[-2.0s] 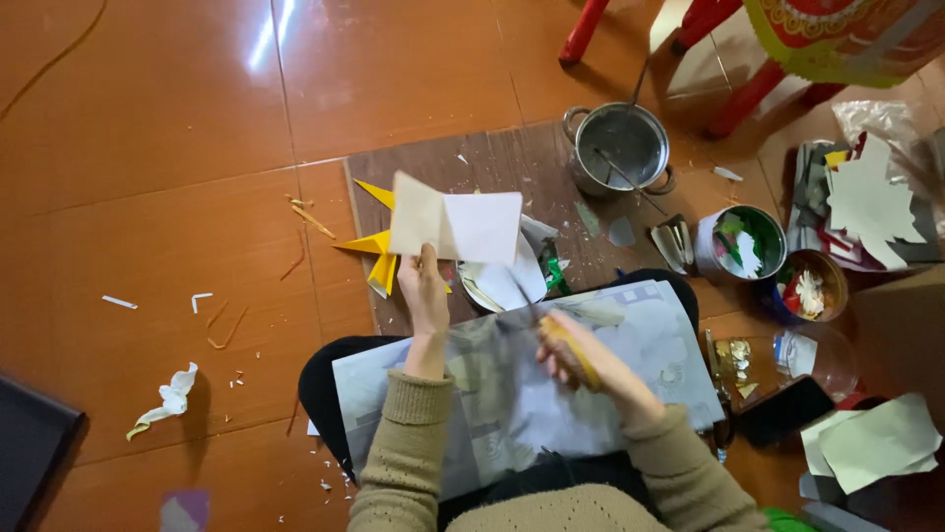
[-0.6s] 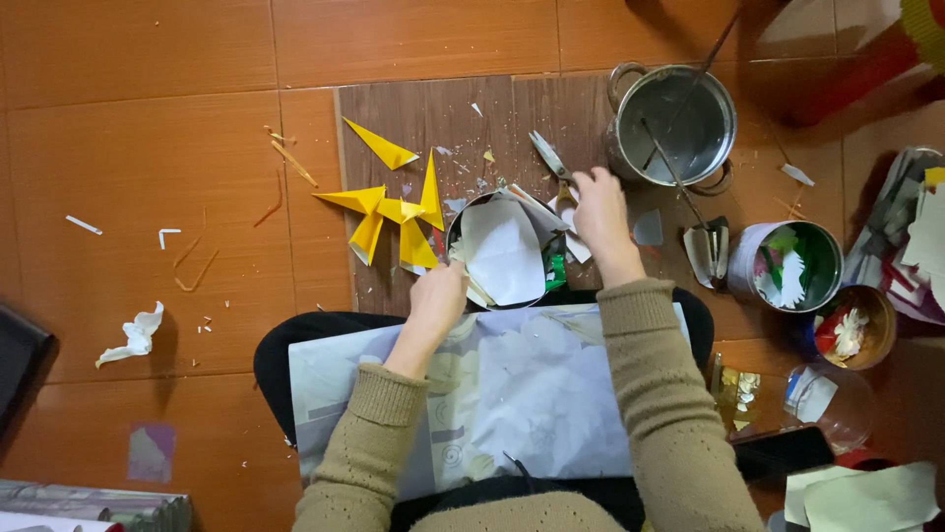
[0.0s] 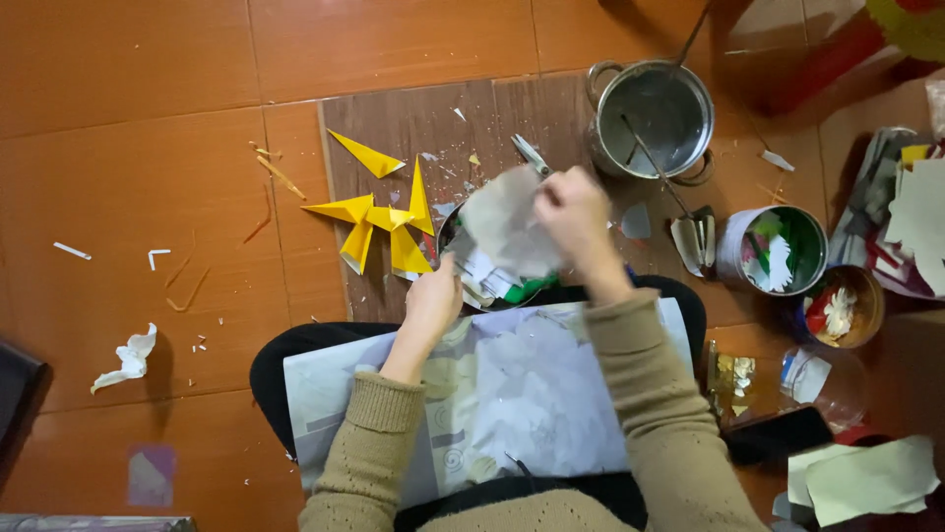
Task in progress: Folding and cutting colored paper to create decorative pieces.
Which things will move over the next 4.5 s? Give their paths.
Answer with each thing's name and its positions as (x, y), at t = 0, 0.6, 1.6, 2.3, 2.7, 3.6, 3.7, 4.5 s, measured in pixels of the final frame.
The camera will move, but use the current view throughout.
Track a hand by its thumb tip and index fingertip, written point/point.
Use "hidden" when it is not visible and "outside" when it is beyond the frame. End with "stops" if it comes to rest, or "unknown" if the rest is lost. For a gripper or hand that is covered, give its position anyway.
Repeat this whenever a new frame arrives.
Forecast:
creased white paper sheet: (511, 222) (754, 264) (747, 287) stops
white folded paper cone: hidden hidden (472, 232) (475, 234) (441, 239) (466, 260) (468, 268) (480, 248)
left hand: (456, 281)/(450, 261) (457, 274)/(448, 275) (462, 275)/(463, 267) (487, 273)/(461, 233) (427, 238)/(436, 229) (453, 265)/(459, 245) (454, 280)/(466, 267) (485, 268)/(483, 278)
right hand: (538, 197)/(542, 194) (788, 279)/(793, 271) (497, 245)/(497, 236) (488, 238)/(486, 236) (458, 263)/(463, 256) (504, 243)/(500, 236) (512, 243)/(506, 240) (477, 252)/(471, 244)

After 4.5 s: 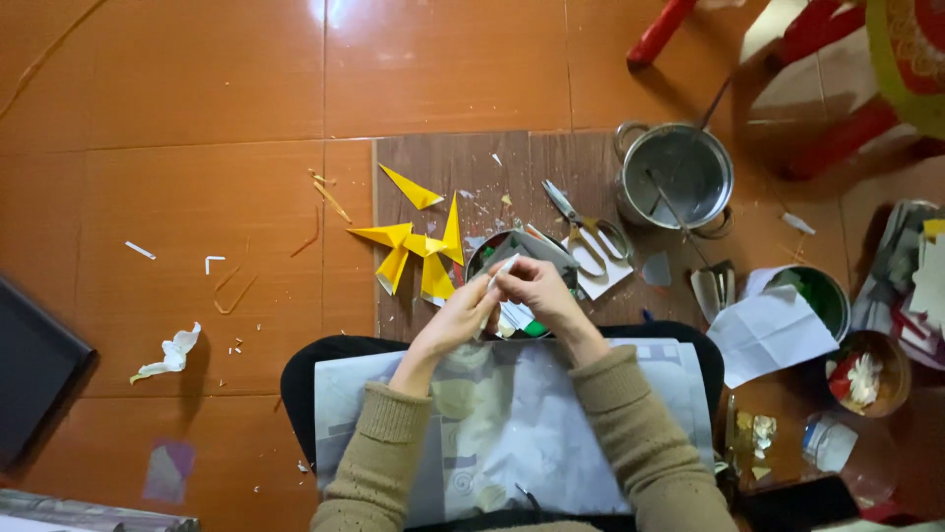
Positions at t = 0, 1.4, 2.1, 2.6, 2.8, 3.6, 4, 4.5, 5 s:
white folded paper cone: (501, 275) (491, 272) (528, 269) (467, 260) (457, 264) (448, 260) (452, 258) (456, 258) (469, 249)
left hand: (504, 294)/(502, 304) (490, 285)/(499, 306) (490, 293)/(507, 297) (466, 267)/(471, 260) (457, 264)/(461, 257) (456, 265)/(461, 254) (466, 263)/(461, 247) (471, 266)/(463, 248) (479, 276)/(474, 274)
right hand: (498, 279)/(492, 271) (551, 228)/(551, 225) (545, 233)/(549, 244) (483, 295)/(481, 282) (484, 295)/(480, 290) (550, 513)/(544, 521) (544, 433)/(540, 436) (488, 291)/(486, 288) (481, 294)/(492, 296)

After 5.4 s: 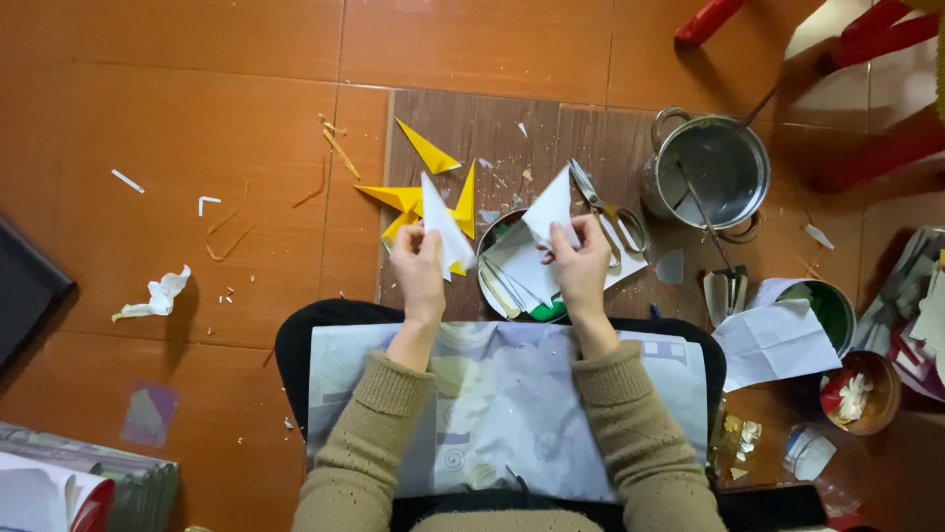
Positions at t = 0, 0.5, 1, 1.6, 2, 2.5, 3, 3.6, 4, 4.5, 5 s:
white folded paper cone: (551, 207) (472, 180) stops
white folded paper cone: (443, 229) (463, 226) (489, 216) (460, 227) (450, 224) stops
purple folded paper: hidden hidden hidden hidden (516, 250) (506, 265) (491, 237) (526, 253) (515, 254) (494, 242) (491, 245)
left hand: (437, 234)/(434, 235) (468, 235)/(461, 238) (484, 248)/(486, 237) (467, 243)/(460, 219) (489, 262)/(491, 239) (498, 267)/(492, 261) (483, 246)/(479, 241) (490, 253)/(491, 234) (497, 259)/(499, 247) (486, 248)/(484, 232) (491, 258)/(489, 239)
right hand: (553, 224)/(556, 229) (483, 256)/(474, 250) (499, 249)/(496, 246) (532, 274)/(552, 273) (531, 268)/(530, 262) (533, 253)/(534, 248) (517, 273)/(522, 273) (526, 235)/(538, 249) (518, 243)/(526, 259) (549, 225)/(556, 219) (522, 256)/(523, 239)

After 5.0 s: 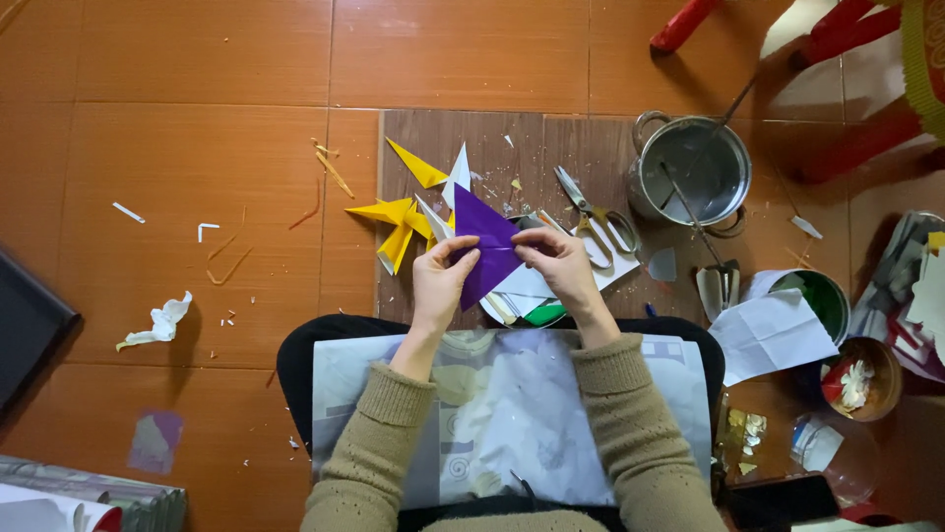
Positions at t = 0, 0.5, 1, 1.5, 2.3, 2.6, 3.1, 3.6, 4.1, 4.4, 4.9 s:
purple folded paper: (483, 245) (485, 247) (492, 249) (500, 262) (508, 267) (500, 270) (502, 267) (500, 288) (494, 298) (505, 257) (509, 266)
left hand: (484, 257)/(480, 239) (483, 255)/(481, 244) (461, 241)/(462, 240) (493, 258)/(489, 261) (485, 262)/(484, 262) (495, 270)/(485, 238) (487, 267)/(501, 251) (503, 271)/(512, 259) (508, 295)/(514, 295) (505, 287)/(505, 235) (485, 275)/(506, 265)
right hand: (514, 254)/(514, 237) (511, 251)/(515, 241) (516, 246)/(516, 244) (512, 251)/(513, 246) (529, 242)/(533, 241) (528, 252)/(526, 243) (542, 248)/(537, 238) (539, 266)/(523, 269) (524, 270)/(510, 276) (547, 244)/(536, 228) (548, 243)/(545, 233)

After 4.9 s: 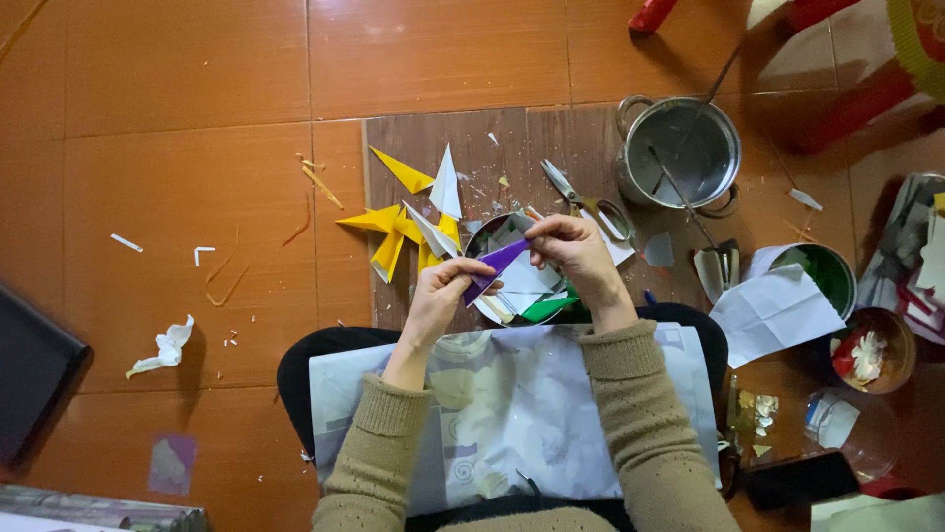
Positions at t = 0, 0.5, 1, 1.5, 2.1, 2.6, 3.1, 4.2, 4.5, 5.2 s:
purple folded paper: (495, 267) (492, 300) (485, 290) (491, 267) (493, 263) (518, 258) (464, 253) (428, 244) stops
purple folded paper: hidden hidden hidden hidden hidden hidden hidden (496, 268) (500, 271) (526, 246)
left hand: (471, 278)/(491, 267) (495, 275)/(514, 267) (489, 274)/(502, 283) (496, 275)/(500, 296) (492, 272)/(500, 294) (491, 281)/(497, 293) (454, 260)/(457, 260) (477, 279)/(475, 251) (472, 280)/(484, 240) (460, 256)/(466, 249)
right hand: (532, 242)/(528, 233) (518, 262)/(513, 265) (510, 252)/(495, 238) (493, 250)/(493, 252) (497, 243)/(493, 245) (538, 220)/(543, 228) (517, 233)/(517, 227) (510, 286)/(514, 292) (514, 288)/(507, 288) (542, 264)/(544, 270)

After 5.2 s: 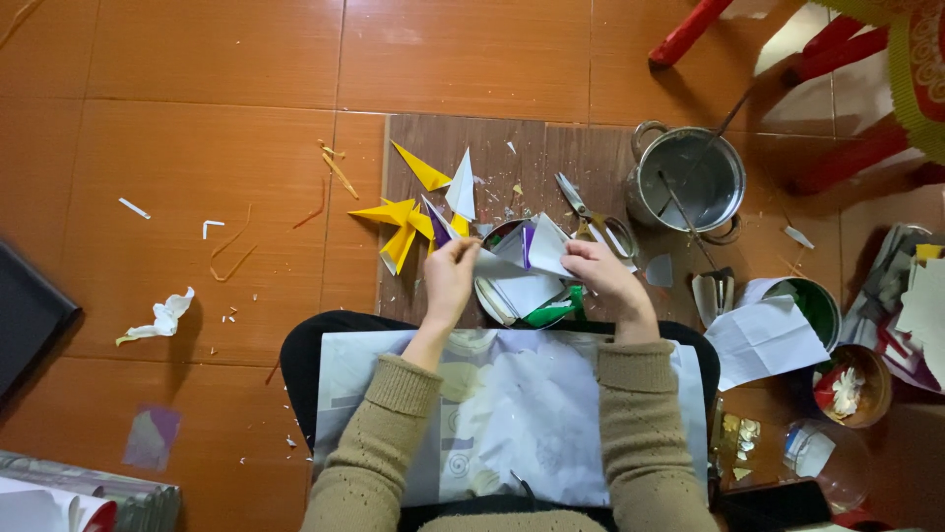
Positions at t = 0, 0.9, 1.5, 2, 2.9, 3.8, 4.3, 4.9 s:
purple folded paper: (543, 245) (535, 264) (511, 262) (508, 274) (502, 289) (493, 263) stops
left hand: (479, 250)/(486, 243) (523, 277)/(515, 242) (506, 260)/(511, 250) (506, 267)/(506, 262) (506, 278)/(502, 274) (505, 264)/(492, 246) (495, 257)/(491, 261) (492, 256)/(489, 260)
right hand: (557, 264)/(559, 271) (518, 253)/(528, 267) (512, 258)/(521, 236) (501, 267)/(508, 257) (503, 256)/(507, 255) (527, 243)/(527, 238) stops

